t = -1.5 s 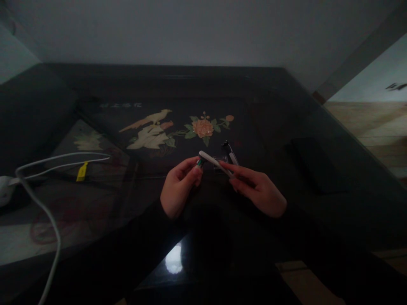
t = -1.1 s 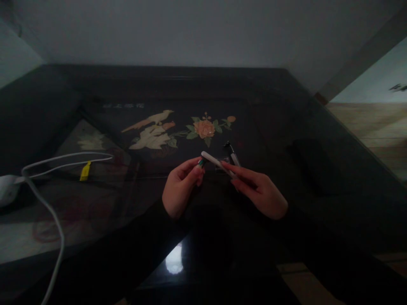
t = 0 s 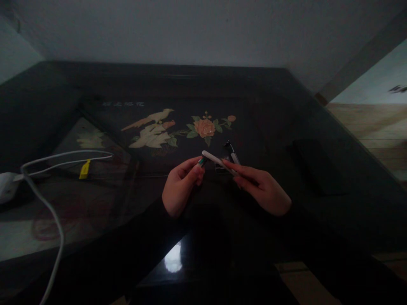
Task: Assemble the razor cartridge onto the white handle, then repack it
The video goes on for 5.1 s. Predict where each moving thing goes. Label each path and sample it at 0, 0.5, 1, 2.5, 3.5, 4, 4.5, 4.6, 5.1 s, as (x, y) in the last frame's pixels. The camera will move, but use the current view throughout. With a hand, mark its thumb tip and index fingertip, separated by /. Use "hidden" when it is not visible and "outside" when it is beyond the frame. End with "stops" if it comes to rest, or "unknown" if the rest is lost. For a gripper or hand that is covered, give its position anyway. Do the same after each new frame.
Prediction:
white toothbrush: (223, 165) (219, 173) (222, 166) (220, 173) (222, 168) (217, 177) (222, 169) (221, 170) (218, 177)
right hand: (235, 178)/(222, 161) (229, 187)/(216, 167) (231, 181)/(220, 162) (229, 190)/(216, 169) (231, 184)/(220, 164) (227, 196)/(215, 173) (230, 185)/(220, 165) (230, 186)/(220, 166) (227, 196)/(216, 173)

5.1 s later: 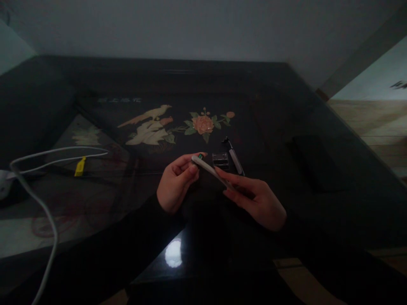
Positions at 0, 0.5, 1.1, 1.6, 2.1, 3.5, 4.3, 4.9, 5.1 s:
white toothbrush: (215, 174) (220, 165) (214, 174) (220, 165) (219, 166) (214, 175) (219, 166) (216, 172) (218, 167)
right hand: (224, 192)/(213, 169) (228, 181)/(218, 162) (224, 192)/(214, 170) (229, 180)/(219, 161) (229, 181)/(218, 162) (223, 195)/(213, 172) (227, 182)/(218, 162) (224, 190)/(214, 169) (227, 183)/(217, 164)

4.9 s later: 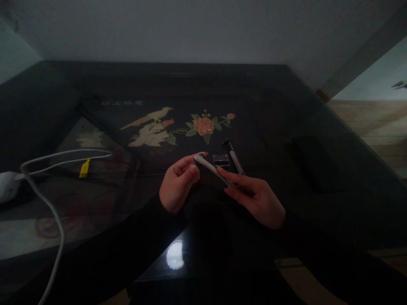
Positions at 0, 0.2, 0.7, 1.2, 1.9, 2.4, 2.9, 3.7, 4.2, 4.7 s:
white toothbrush: (217, 173) (219, 168) (219, 171) (219, 171) (218, 172) (220, 167) (218, 173) (220, 167) (217, 173) (221, 165)
right hand: (225, 190)/(215, 169) (228, 184)/(218, 165) (227, 187)/(217, 167) (228, 187)/(217, 167) (226, 189)/(216, 169) (227, 184)/(219, 164) (226, 190)/(216, 169) (228, 183)/(219, 164) (226, 191)/(216, 170) (229, 182)/(220, 162)

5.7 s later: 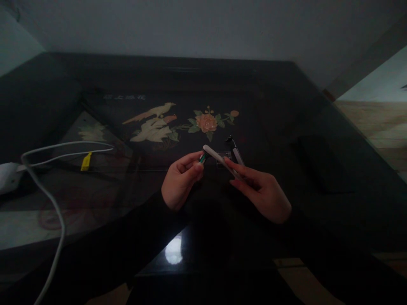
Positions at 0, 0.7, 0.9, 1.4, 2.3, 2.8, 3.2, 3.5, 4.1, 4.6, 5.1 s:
white toothbrush: (225, 164) (219, 172) (221, 169) (223, 166) (225, 164) (219, 173) (224, 164) (223, 164) (220, 170) (224, 163) (219, 172)
right hand: (231, 181)/(223, 160) (227, 192)/(215, 169) (229, 187)/(219, 165) (231, 183)/(221, 162) (232, 180)/(223, 159) (228, 193)/(217, 170) (232, 182)/(223, 161) (231, 182)/(221, 161) (229, 188)/(218, 166) (231, 181)/(222, 161) (228, 191)/(217, 169)

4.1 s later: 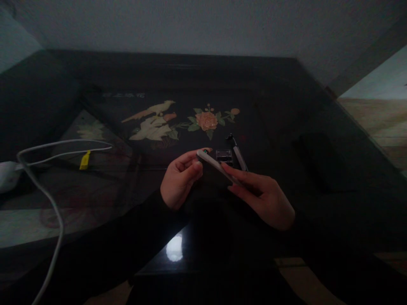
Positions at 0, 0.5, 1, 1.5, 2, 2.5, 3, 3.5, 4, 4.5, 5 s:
right hand: (229, 187)/(218, 165) (231, 180)/(222, 159) (228, 191)/(217, 168) (232, 180)/(224, 158) (228, 192)/(218, 168) (231, 180)/(223, 158) (228, 190)/(218, 168) (231, 181)/(222, 160) stops

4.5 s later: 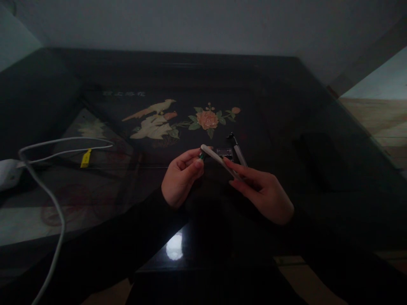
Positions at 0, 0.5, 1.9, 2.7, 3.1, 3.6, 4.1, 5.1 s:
white toothbrush: (223, 163) (223, 163) (220, 170) (224, 162) (220, 170) (231, 150) (222, 163) (217, 164)
green razor cartridge: (202, 155) (202, 156) (202, 153) (202, 156) (203, 154) (208, 159) (228, 188) (224, 185)
left hand: (206, 159)/(210, 150) (206, 160)/(210, 151) (205, 160)/(207, 151) (206, 160)/(207, 153) (204, 160)/(208, 151) (210, 166)/(215, 155) (230, 204)/(234, 180) (228, 200)/(228, 178)
right hand: (231, 182)/(222, 159) (231, 181)/(221, 160) (227, 192)/(217, 167) (232, 180)/(222, 158) (228, 192)/(217, 168) (240, 170)/(228, 149) (230, 183)/(228, 154) (228, 186)/(226, 158)

